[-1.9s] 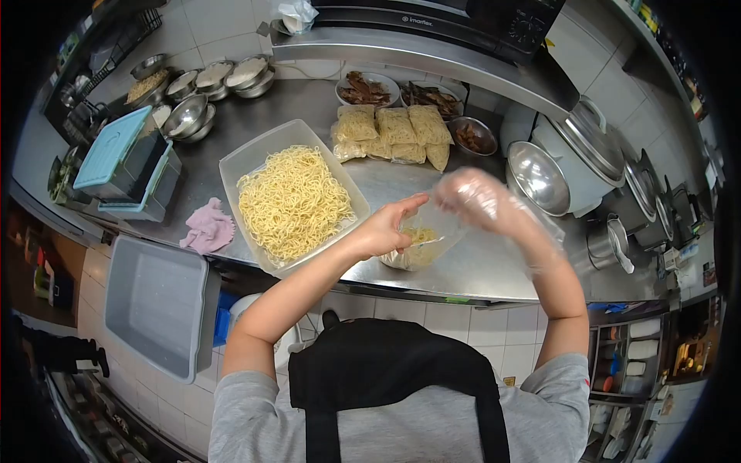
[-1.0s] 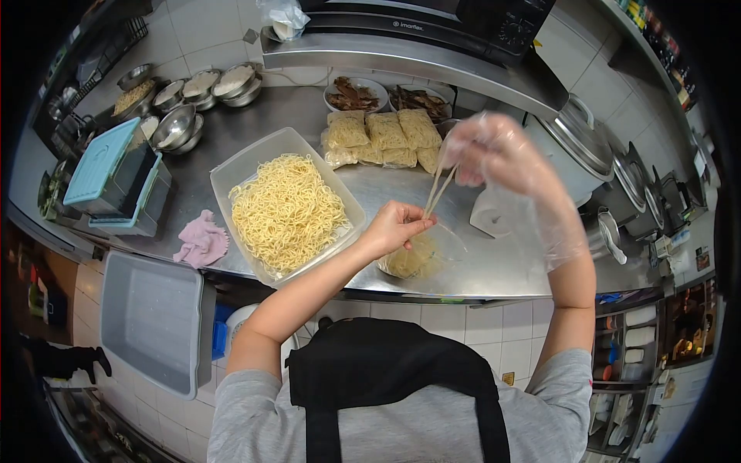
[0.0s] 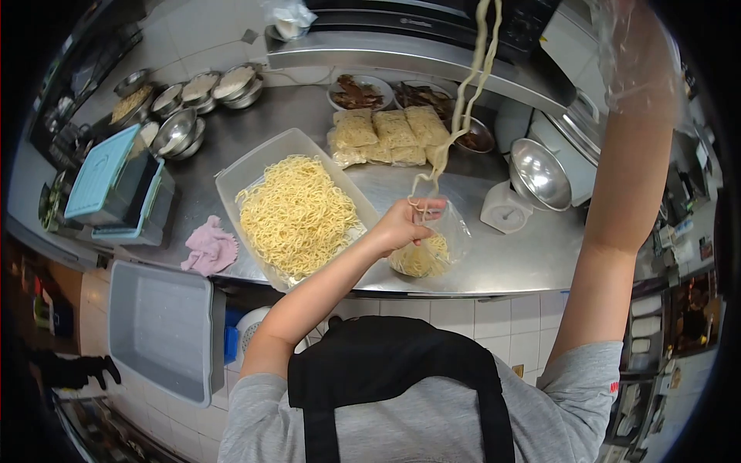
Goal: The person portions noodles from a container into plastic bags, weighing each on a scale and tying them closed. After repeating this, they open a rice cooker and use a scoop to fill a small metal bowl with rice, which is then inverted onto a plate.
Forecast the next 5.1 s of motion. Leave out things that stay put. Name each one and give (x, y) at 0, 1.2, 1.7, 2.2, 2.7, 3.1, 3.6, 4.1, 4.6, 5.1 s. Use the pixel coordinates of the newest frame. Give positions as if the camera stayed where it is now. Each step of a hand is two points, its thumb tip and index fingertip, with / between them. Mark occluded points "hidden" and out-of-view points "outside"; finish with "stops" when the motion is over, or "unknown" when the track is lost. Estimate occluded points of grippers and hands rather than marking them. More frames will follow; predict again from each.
clear plastic bag of noodles: (424, 248) (561, 177) (573, 174) (568, 197) (567, 185) (583, 183) (462, 245) (466, 239) (451, 249) (446, 240)
left hand: (433, 231)/(444, 203) (569, 139)/(599, 114) (578, 151)/(593, 131) (562, 190)/(583, 172) (573, 165)/(589, 151) (586, 128)/(610, 112) (438, 231)/(439, 232) (452, 269)/(460, 219) (447, 246)/(455, 235) (447, 208)/(448, 213)
right hand: outside (689, 109)/(675, 87) (650, 232)/(648, 215) (606, 221)/(600, 208) (602, 209)/(598, 196) (617, 176)/(618, 156) (491, 232)/(498, 229) (505, 230)/(512, 224) (460, 246)/(466, 224) (458, 219)/(462, 209)

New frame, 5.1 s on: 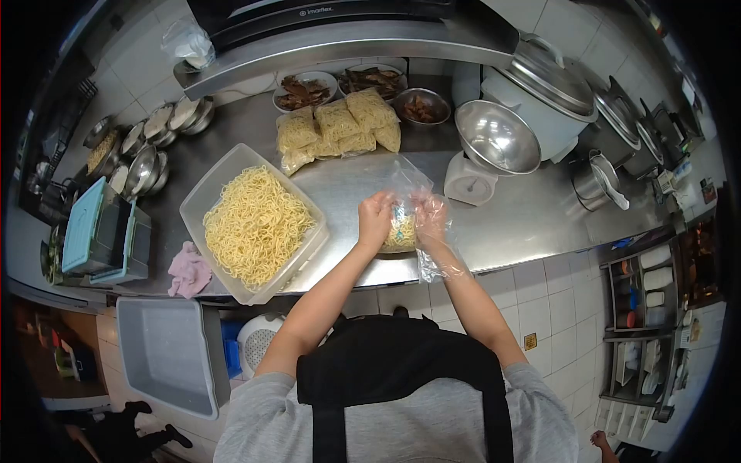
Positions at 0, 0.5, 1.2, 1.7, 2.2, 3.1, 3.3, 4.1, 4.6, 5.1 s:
clear plastic bag of noodles: (401, 226) (392, 242) (400, 239) (395, 228) (403, 237) (388, 245) (386, 236) stops
left hand: (393, 192)/(397, 197) (398, 226)/(393, 221) (378, 217)/(382, 217) (366, 191)/(369, 183) (408, 224)/(405, 214) (381, 225)/(378, 224) (370, 206)/(369, 211) (373, 206)/(372, 202) (363, 198)/(360, 207) (383, 222)/(388, 214)
right hand: (411, 201)/(415, 189) (400, 212)/(397, 205) (410, 206)/(413, 204) (419, 204)/(421, 208) (413, 206)/(415, 210) (399, 229)/(400, 226) (406, 212)/(405, 217) (411, 207)/(409, 211) (414, 202)/(411, 203) (405, 213)/(401, 208)

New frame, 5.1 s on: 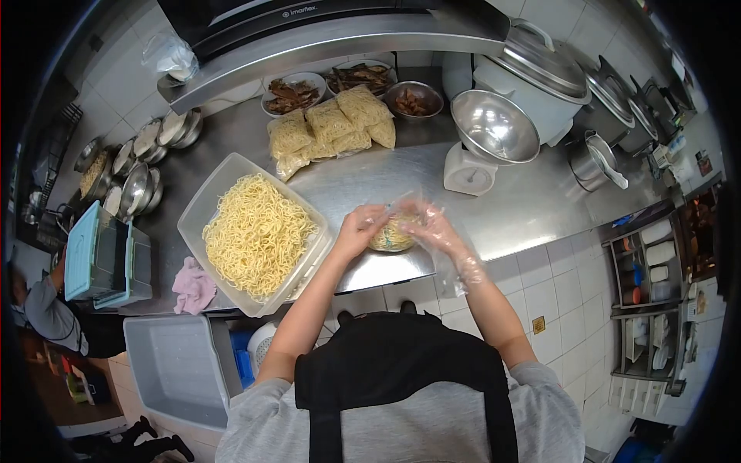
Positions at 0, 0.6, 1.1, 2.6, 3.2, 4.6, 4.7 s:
clear plastic bag of noodles: (393, 233) (388, 244) (393, 246) (390, 202) (324, 179) (310, 187) (310, 187)
clear plastic bag with blue print: hidden hidden hidden hidden hidden (159, 54) (119, 55)
left hand: (386, 221)/(390, 213) (381, 232)/(381, 239) (376, 227)/(376, 237) (388, 226)/(360, 197) (246, 292)/(236, 270) (141, 49)/(144, 40) (96, 41)/(99, 36)
right hand: (408, 211)/(404, 205) (403, 225)/(400, 226) (406, 216)/(405, 227) (382, 213)/(384, 192) (322, 163)/(326, 162) (374, 206)/(375, 205) (372, 203)/(372, 202)

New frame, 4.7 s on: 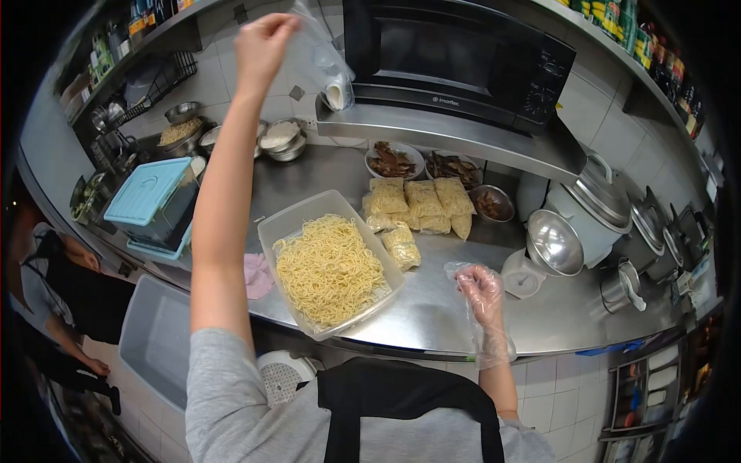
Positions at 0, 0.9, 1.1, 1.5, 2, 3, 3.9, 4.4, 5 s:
clear plastic bag with blue print: (315, 52) (358, 271) (360, 280) (329, 305) (368, 317) (293, 225) (208, 225) (224, 212) (250, 202)
large handful of yellow noodles: hidden hidden hidden hidden hidden hidden (301, 240) (268, 114) (311, 226)
left hand: (303, 22)/(304, 19) (329, 231)/(337, 225) (342, 244)/(339, 203) (298, 253)/(294, 259) (345, 280)/(331, 291) (268, 219)/(274, 210) (183, 256)/(186, 219) (199, 238)/(201, 208) (230, 219)/(231, 195)
right hand: (459, 277)/(459, 276) (396, 236)/(394, 229) (384, 245)/(384, 242) (407, 253)/(410, 251) (341, 271)/(352, 272) (308, 208)/(306, 196) (302, 231)/(295, 216) (261, 32)/(240, 25) (314, 220)/(311, 193)

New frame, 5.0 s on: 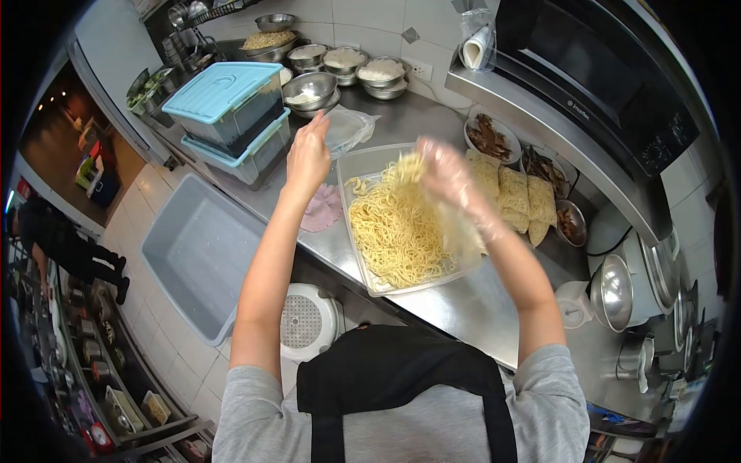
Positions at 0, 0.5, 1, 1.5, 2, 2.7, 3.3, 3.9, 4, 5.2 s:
clear plastic bag with blue print: (346, 130) (333, 135) (351, 124) (366, 131) (399, 152) (406, 186) (396, 178) (387, 178) (388, 184) (474, 214)
large handful of yellow noodles: (409, 179) (392, 213) (519, 40) (538, 24) (421, 184) (406, 194) hidden hidden hidden hidden
left hand: (317, 142)/(326, 116) (307, 149)/(312, 123) (331, 137)/(332, 113) (358, 143)/(356, 115) (402, 176)/(424, 142) (379, 172)/(389, 135) (408, 142)/(400, 99) (385, 142)/(396, 115) (389, 150)/(398, 119) (453, 170)/(493, 149)
right hand: (416, 174)/(419, 144) (395, 224)/(391, 191) outside outside (414, 158)/(398, 147) (381, 166)/(385, 165) (401, 207)/(407, 174) (390, 134)/(390, 127) (407, 134)/(415, 127) (521, 185)/(521, 179)

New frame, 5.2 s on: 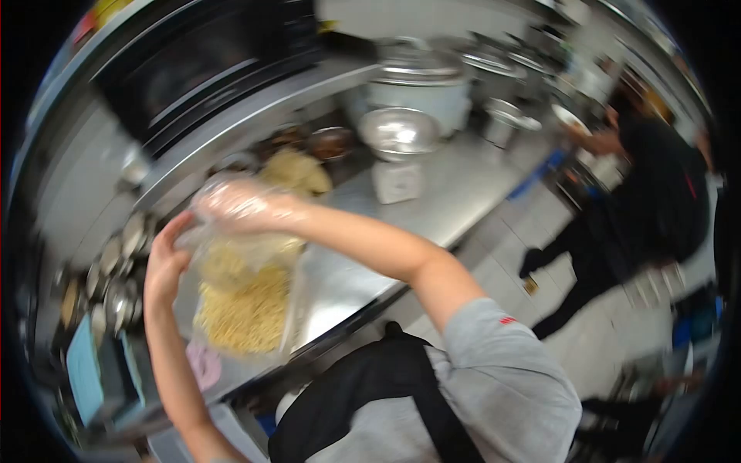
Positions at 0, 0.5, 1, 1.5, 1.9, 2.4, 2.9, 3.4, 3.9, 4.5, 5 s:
clear plastic bag with blue print: (229, 257) (325, 182) (418, 97) (425, 124) (420, 127) (312, 135) (181, 352) (199, 345) (201, 342) (201, 340) (195, 353)
small bunch of yellow noodles: hidden hidden hidden hidden hidden hidden (239, 287) (97, 211) (71, 267) (145, 316) hidden
left hand: (185, 260)/(190, 212) (279, 156)/(297, 105) (410, 61)/(394, 44) (422, 108)/(412, 84) (421, 114)/(418, 95) (244, 111)/(222, 75) (151, 351)/(130, 321) (172, 350)/(155, 316) (176, 332)/(161, 301) (174, 333)/(162, 301) (174, 350)/(162, 310)
right hand: (215, 209)/(213, 206) (397, 95)/(393, 95) (505, 180)/(506, 183) (493, 177)/(493, 179) (486, 171)/(485, 171) (354, 220)/(351, 221) (222, 273)/(227, 277) (82, 194)/(83, 197) unknown

